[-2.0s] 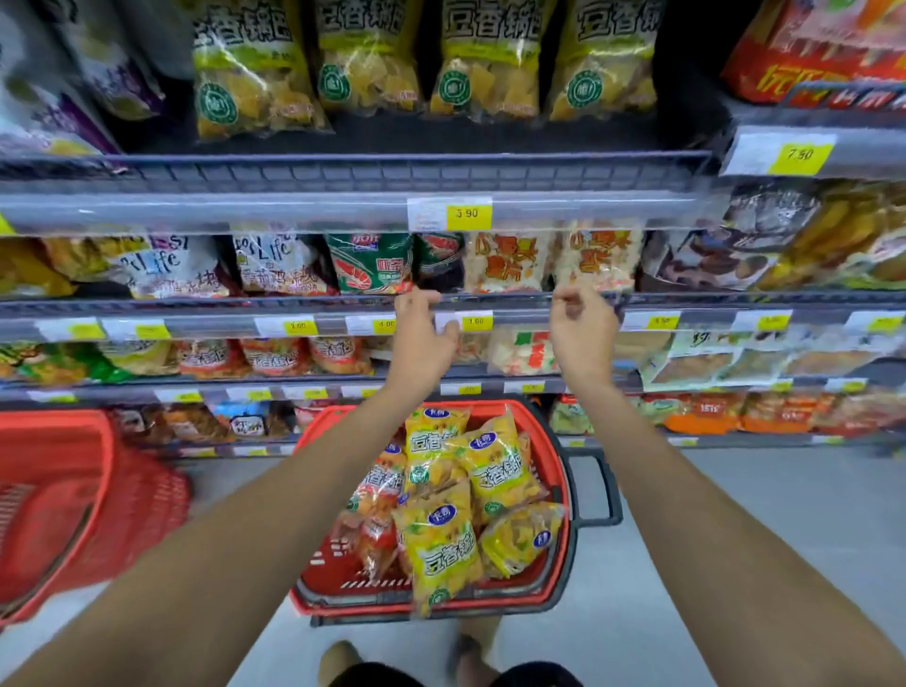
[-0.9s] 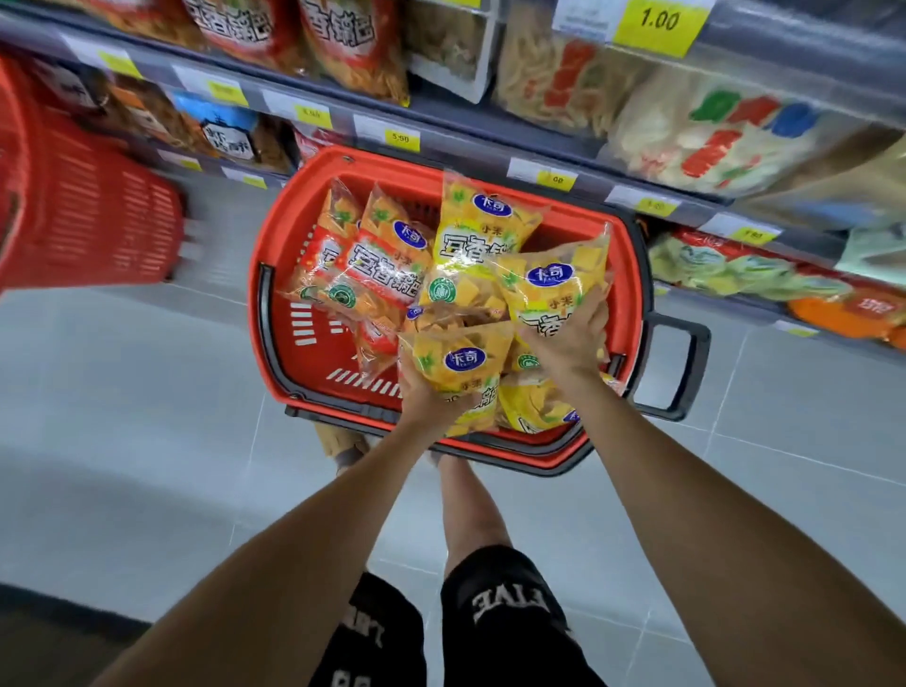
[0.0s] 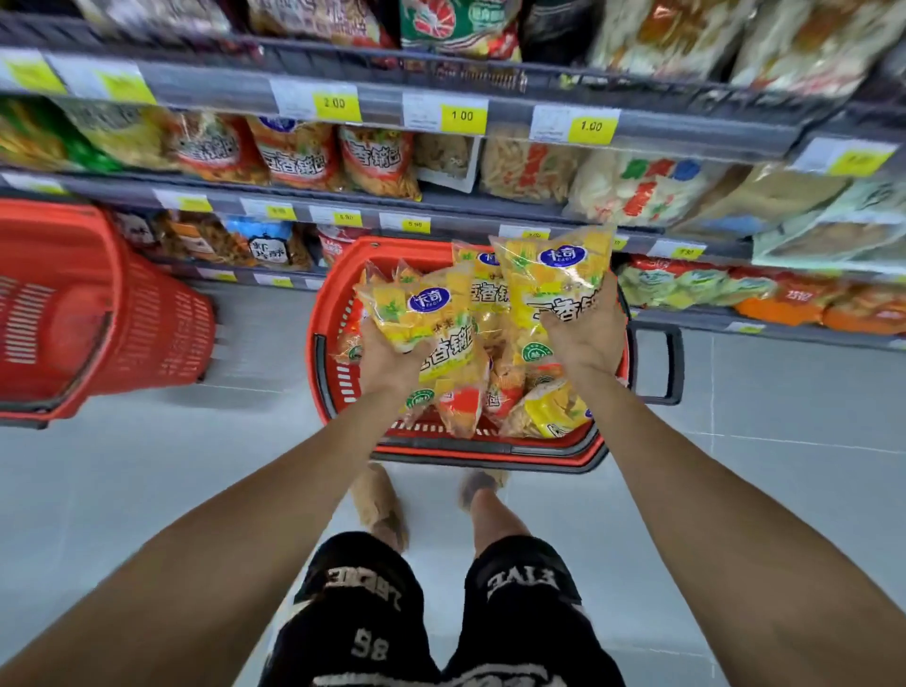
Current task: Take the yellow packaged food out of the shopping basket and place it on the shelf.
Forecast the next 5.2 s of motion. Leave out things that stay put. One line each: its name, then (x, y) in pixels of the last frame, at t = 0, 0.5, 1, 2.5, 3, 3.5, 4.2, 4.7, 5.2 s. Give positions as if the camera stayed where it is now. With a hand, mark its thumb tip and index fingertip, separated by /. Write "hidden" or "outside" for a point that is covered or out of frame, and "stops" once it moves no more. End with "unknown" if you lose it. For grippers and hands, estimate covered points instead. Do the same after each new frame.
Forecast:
yellow snack bag: (426, 333) (412, 165) outside outside outside stops
yellow snack bag: (555, 295) (676, 130) outside outside outside stops
yellow snack bag: (549, 411) (549, 411) (549, 411) (549, 411) (549, 411) (549, 411) (559, 397) (551, 395) (550, 391)
left hand: (432, 335)/(377, 316) (420, 134)/(331, 109) outside outside outside (506, 299)/(470, 284) (507, 321)/(477, 284) (512, 310)/(465, 288) (502, 308)/(459, 261)
right hand: (537, 307)/(604, 273) (646, 160)/(779, 128) outside outside outside (628, 329)/(640, 335) (564, 387)/(581, 392) (545, 400)/(589, 360) (547, 384)/(589, 353)

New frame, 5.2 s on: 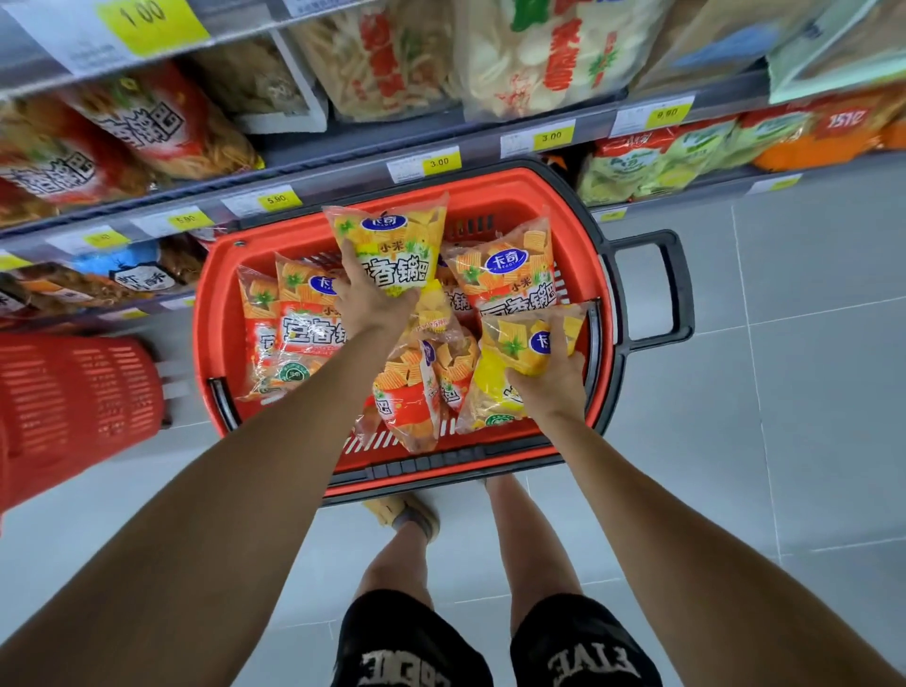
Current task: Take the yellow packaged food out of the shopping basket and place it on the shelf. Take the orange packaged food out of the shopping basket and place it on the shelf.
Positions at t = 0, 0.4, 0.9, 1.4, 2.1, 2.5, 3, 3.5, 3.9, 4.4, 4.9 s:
yellow snack bag: (394, 259) (324, 288) outside hidden hidden hidden hidden hidden hidden hidden hidden
yellow snack bag: (521, 364) (488, 338) (329, 310) hidden hidden hidden hidden hidden hidden hidden hidden
left hand: (418, 287)/(341, 241) (357, 315)/(261, 257) (41, 446)/outside unknown
right hand: (506, 367)/(553, 310) (481, 347)/(551, 272) (251, 349)/(441, 234) unknown

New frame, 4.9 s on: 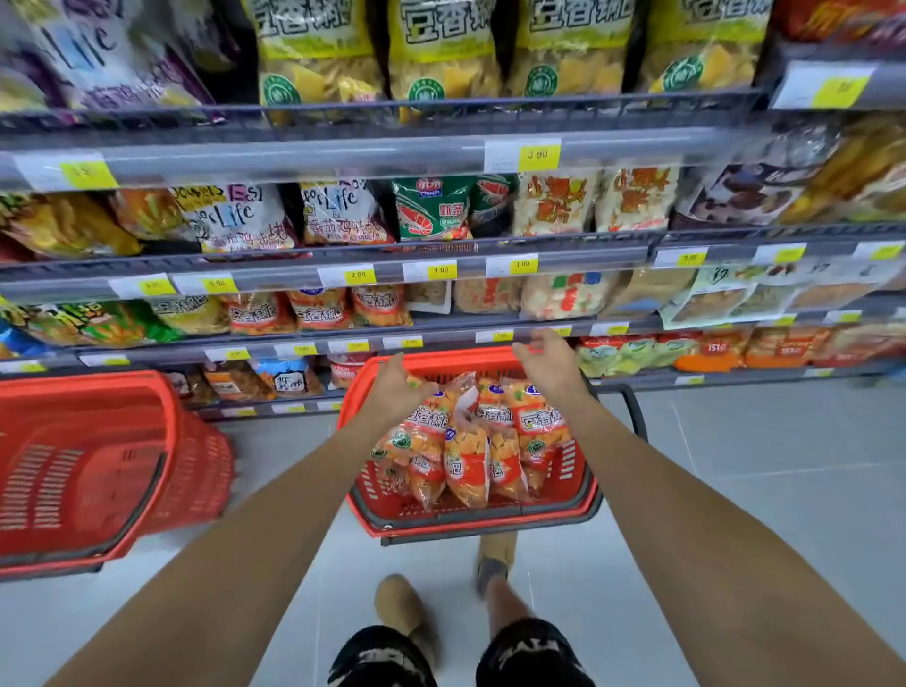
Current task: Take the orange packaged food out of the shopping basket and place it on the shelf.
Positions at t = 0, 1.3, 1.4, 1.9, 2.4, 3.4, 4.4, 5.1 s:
orange snack bag: (423, 422) (425, 419) (426, 418) (412, 440) (394, 414) outside outside outside
orange snack bag: (466, 463) (482, 456) (482, 458) (478, 458) (500, 420) outside outside outside
left hand: (437, 383)/(399, 353) (436, 430)/(401, 395) (436, 430)/(402, 396) (421, 451)/(386, 414) (405, 431)/(359, 378) outside outside outside
right hand: (515, 342)/(531, 332) (454, 467)/(503, 447) (455, 469)/(502, 447) (465, 467)/(503, 441) (484, 428)/(532, 393) outside outside outside

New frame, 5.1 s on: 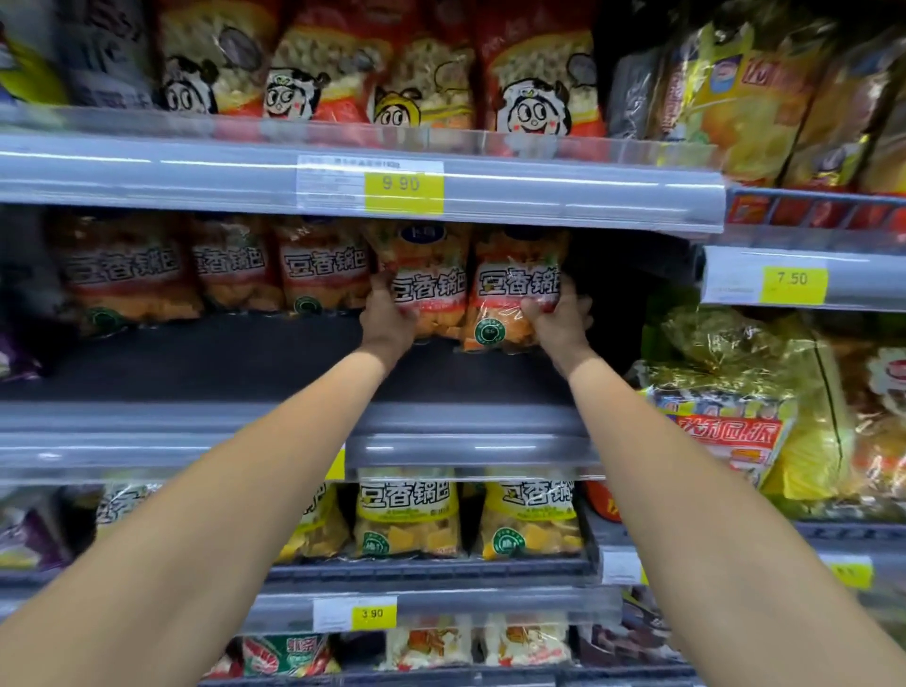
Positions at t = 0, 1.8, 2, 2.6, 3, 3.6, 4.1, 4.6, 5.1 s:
right hand: (519, 302)/(549, 278) outside outside outside outside outside outside outside outside

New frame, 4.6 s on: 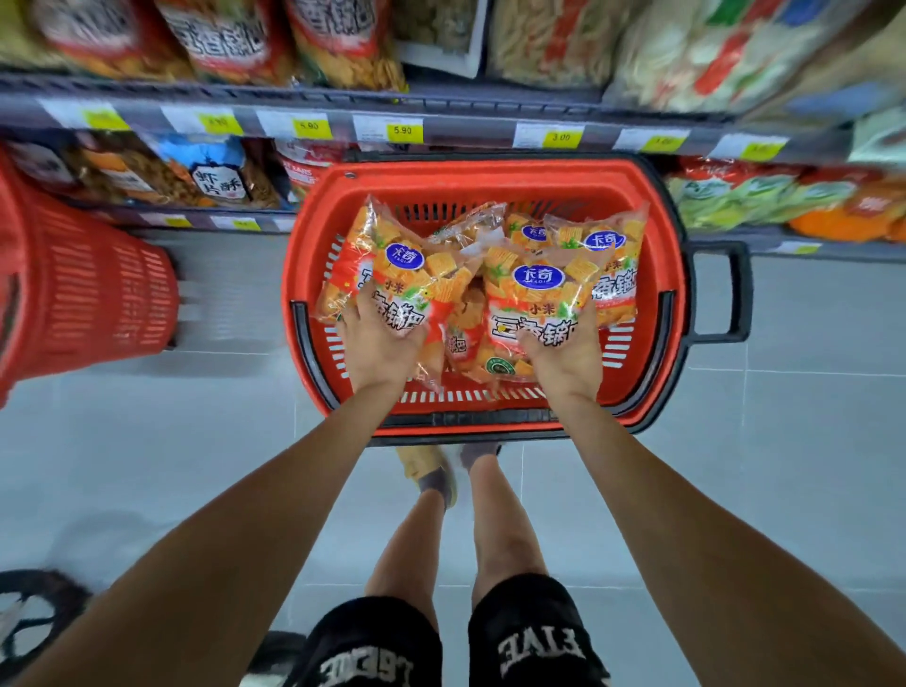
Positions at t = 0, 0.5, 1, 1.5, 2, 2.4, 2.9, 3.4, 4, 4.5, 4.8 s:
orange snack bag: (415, 293) (366, 86) hidden hidden hidden hidden hidden hidden hidden hidden hidden
orange snack bag: (535, 312) (709, 113) hidden hidden hidden hidden hidden hidden hidden hidden hidden
left hand: (427, 318)/(369, 278) (407, 159)/(251, 78) unknown
right hand: (519, 327)/(590, 295) (673, 174)/(871, 44) unknown

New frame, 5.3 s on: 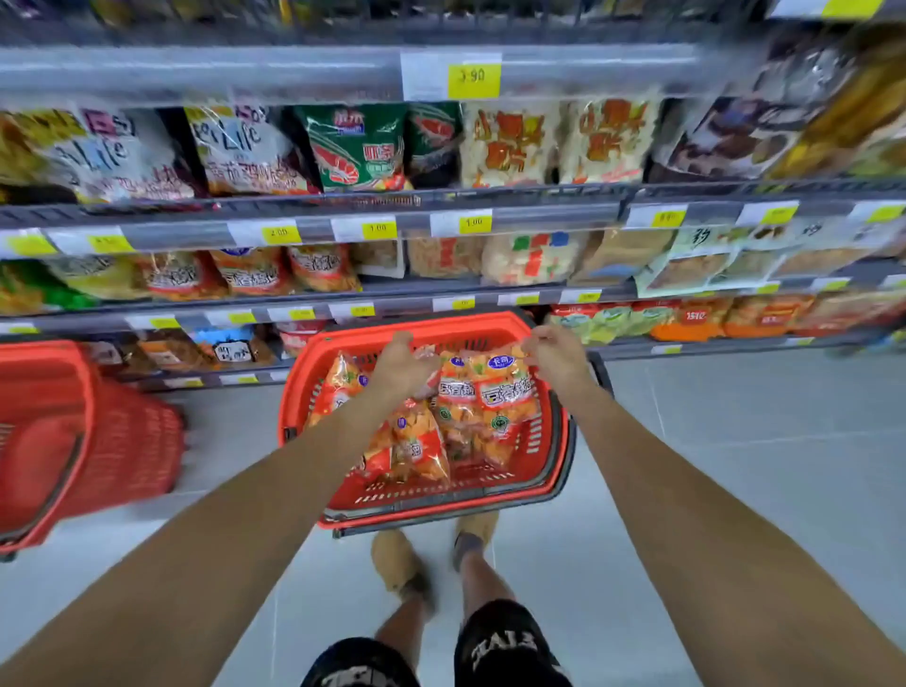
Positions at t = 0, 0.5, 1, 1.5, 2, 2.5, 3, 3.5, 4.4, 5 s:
orange snack bag: (420, 442) (420, 442) (421, 443) (425, 445) (424, 440) (423, 437) (411, 379) (494, 146) outside outside
orange snack bag: (505, 388) (505, 388) (501, 389) (503, 391) (501, 393) (486, 420) (541, 349) (759, 95) outside outside
left hand: (439, 359)/(416, 340) (431, 460)/(425, 440) (438, 456)/(402, 440) (446, 452)/(413, 458) (439, 448)/(403, 453) (434, 446)/(394, 439) (433, 397)/(365, 376) (522, 185)/(408, 98) unknown
right hand: (526, 349)/(524, 340) (496, 408)/(520, 394) (477, 409)/(523, 387) (480, 409)/(522, 387) (482, 413)/(521, 388) (474, 440)/(515, 411) (510, 379)/(582, 345) (691, 158)/(868, 94) unknown

